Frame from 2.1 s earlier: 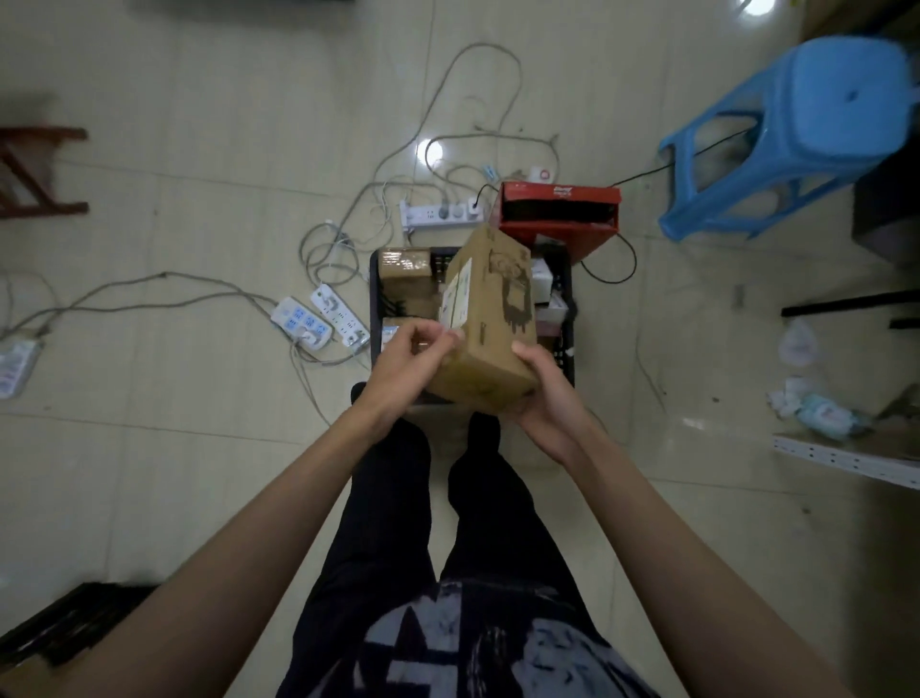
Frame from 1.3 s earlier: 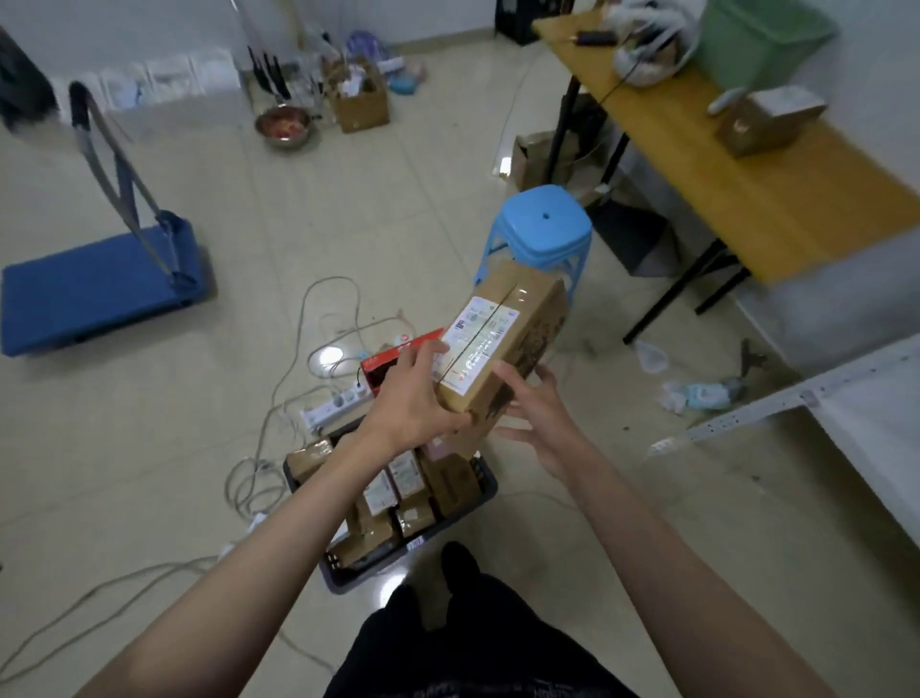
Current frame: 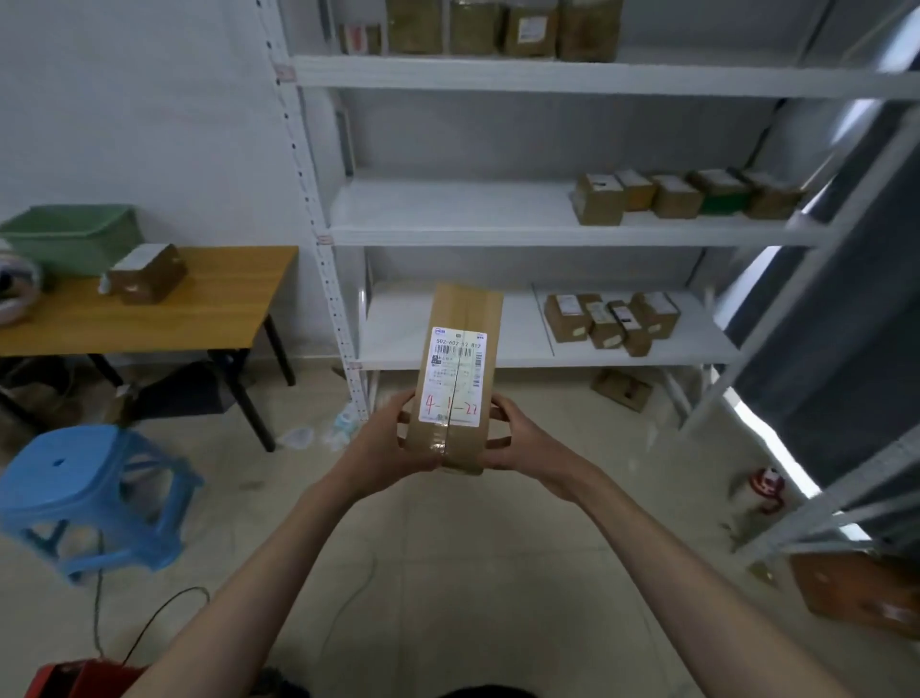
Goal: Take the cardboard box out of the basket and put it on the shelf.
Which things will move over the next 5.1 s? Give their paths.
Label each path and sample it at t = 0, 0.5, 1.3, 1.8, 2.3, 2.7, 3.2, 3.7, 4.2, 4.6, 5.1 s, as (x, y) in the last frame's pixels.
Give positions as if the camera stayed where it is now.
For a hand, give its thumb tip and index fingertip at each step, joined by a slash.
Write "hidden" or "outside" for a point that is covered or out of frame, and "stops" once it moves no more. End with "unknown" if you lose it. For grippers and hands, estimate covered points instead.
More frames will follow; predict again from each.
long taped cardboard box: (457, 377) (538, 365) (558, 351) (553, 342) (539, 344) (542, 343) (543, 328) stops
left hand: (442, 463)/(426, 390) (559, 408)/(536, 355) (566, 345)/(554, 325) (565, 331)/(555, 319) (551, 341)/(543, 328) (557, 341)/(539, 330) (519, 308)/(508, 299) (460, 315)/(438, 309) (388, 458)/(360, 466) (330, 652)/(289, 677) outside
right hand: (462, 457)/(479, 392) (580, 409)/(579, 369) (593, 346)/(587, 324) (584, 327)/(578, 316) (575, 337)/(568, 324) (563, 335)/(564, 329) (550, 306)/(542, 301) (486, 292)/(467, 289) (393, 399)/(363, 405) (325, 551)/(286, 569) (246, 658)/(206, 685)

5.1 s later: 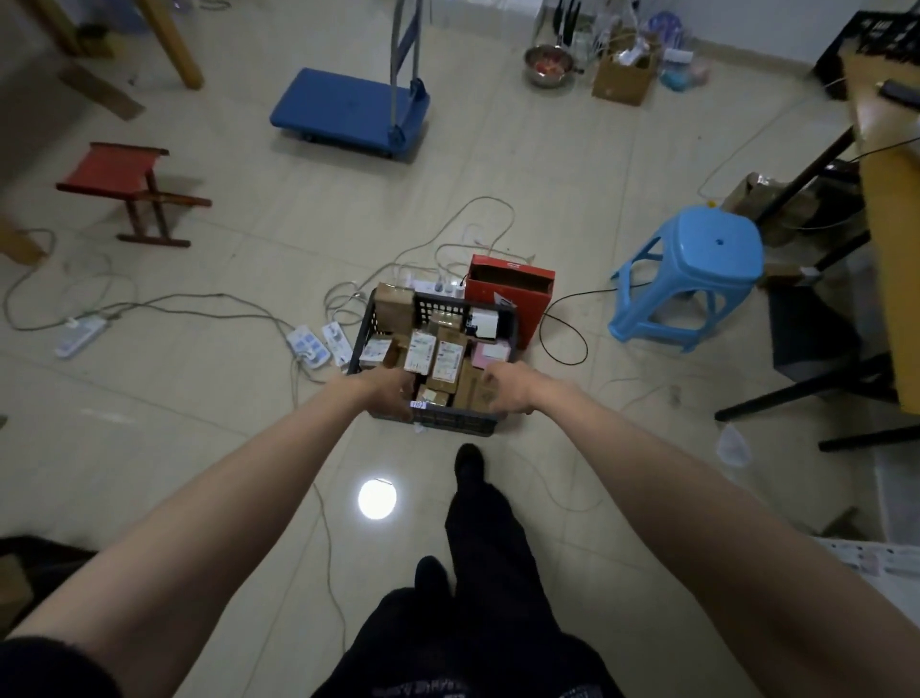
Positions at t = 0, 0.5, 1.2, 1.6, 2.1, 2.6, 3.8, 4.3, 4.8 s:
small box with red-numbered white label: (420, 353) (420, 353) (420, 353) (421, 345) (420, 336) (439, 278) (575, 238) outside outside
left hand: (411, 417)/(409, 391) (410, 347)/(407, 337) (411, 352)/(406, 344) (422, 356)/(413, 344) (414, 359)/(408, 327) (429, 308)/(423, 264) (534, 236)/(581, 199) (783, 598)/(898, 618) outside
right hand: (490, 408)/(484, 377) (473, 340)/(474, 335) (434, 353)/(438, 350) (419, 360)/(419, 353) (422, 363)/(433, 338) (439, 307)/(456, 279) (525, 286)/(617, 270) (699, 668)/outside outside

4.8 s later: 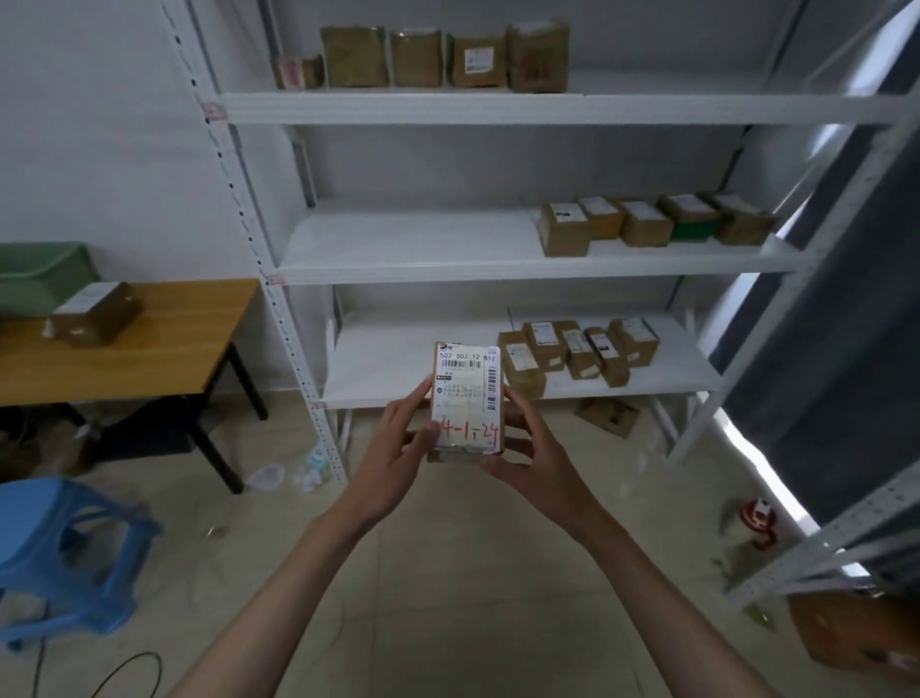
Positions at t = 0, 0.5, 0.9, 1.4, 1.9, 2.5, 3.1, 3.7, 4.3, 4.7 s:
small box with red-numbered white label: (467, 400) (515, 398) (487, 379) (474, 348) (484, 340) (485, 354) (487, 343) (488, 346) (488, 346) hidden
left hand: (435, 419)/(434, 373) (495, 407)/(491, 374) (465, 380)/(465, 357) (454, 347)/(455, 326) (475, 338)/(472, 326) (479, 354)/(478, 346) (471, 353)/(469, 346) (379, 340)/(381, 324) (263, 494)/(245, 477) outside
right hand: (475, 457)/(500, 385) (525, 441)/(546, 384) (490, 405)/(510, 365) (476, 365)/(490, 343) (487, 345)/(497, 333) (495, 360)/(496, 350) (494, 354)/(498, 340) (428, 344)/(415, 323) (335, 432)/(300, 417) (232, 595)/(181, 594)

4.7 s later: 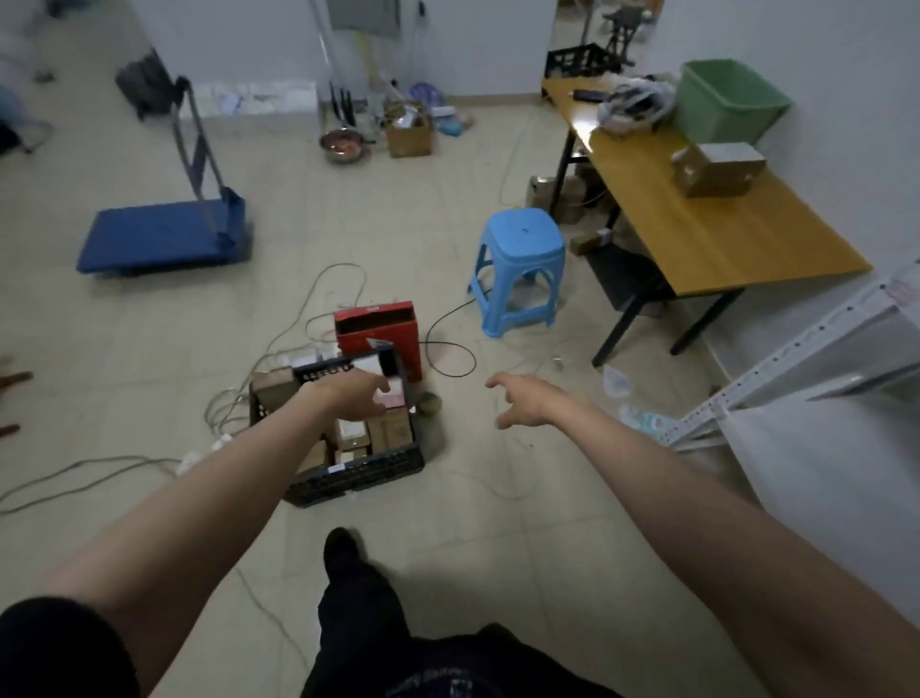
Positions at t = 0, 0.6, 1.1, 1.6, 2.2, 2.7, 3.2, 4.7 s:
brown and black box with blue-white label: (368, 366) (368, 366) (368, 366) (368, 366) (345, 360) (340, 293) (350, 250) outside
left hand: (384, 409)/(388, 391) (247, 388)/(254, 380) (299, 363)/(300, 360) (344, 369)/(339, 367) (335, 376)/(331, 358) (312, 305)/(311, 289) (317, 243)/(326, 235) outside
right hand: (495, 426)/(491, 383) (340, 376)/(345, 360) (346, 358)/(350, 348) (369, 367)/(380, 356) (359, 357)/(355, 359) (349, 293)/(360, 297) (349, 252)/(372, 253) outside

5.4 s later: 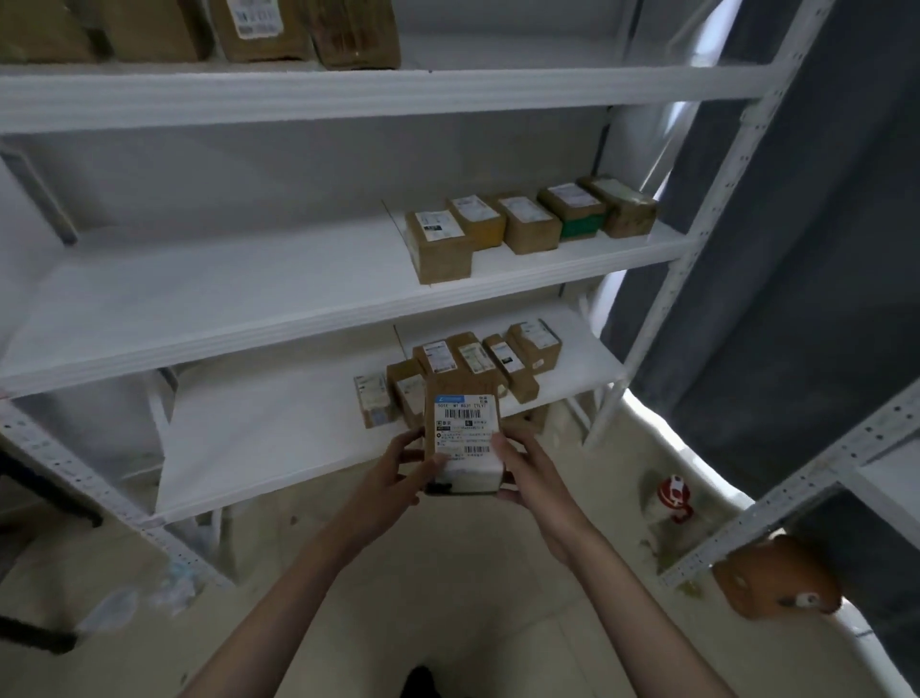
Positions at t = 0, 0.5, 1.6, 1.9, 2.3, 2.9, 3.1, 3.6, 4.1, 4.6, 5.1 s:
brown and black box with blue-white label: (464, 433) (582, 358) (624, 338) (592, 349) (592, 346) (592, 346) (592, 346) hidden hidden hidden hidden
left hand: (440, 451)/(432, 422) (563, 364)/(556, 349) (622, 335)/(611, 343) (593, 353)/(588, 356) (590, 354)/(586, 359) (589, 360)/(566, 363) (547, 381)/(519, 381) (420, 667)/(369, 683) outside outside unknown
right hand: (493, 434)/(491, 427) (607, 365)/(604, 369) (638, 346)/(633, 350) (603, 356)/(601, 358) (602, 358)/(600, 359) (612, 353)/(600, 350) (570, 357)/(547, 351) (437, 549)/(394, 547) outside outside outside

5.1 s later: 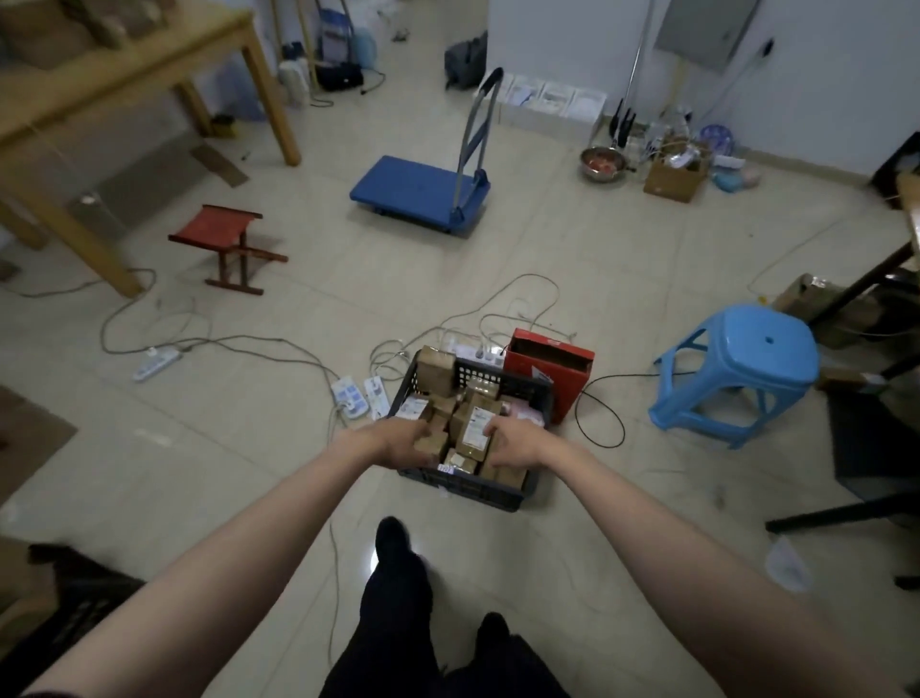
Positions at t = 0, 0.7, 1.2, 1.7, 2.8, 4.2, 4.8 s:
small cardboard box with black-numbered label: (413, 410) (413, 410) (413, 410) (416, 411) (515, 340) outside hidden
left hand: (435, 460)/(427, 433) (396, 352)/(396, 349) (411, 402)/(408, 403) (401, 422)/(399, 413) (488, 343)/(499, 315) outside unknown
right hand: (488, 462)/(485, 433) (439, 364)/(445, 353) (425, 410)/(428, 404) (417, 426)/(418, 405) (508, 358)/(527, 333) unknown

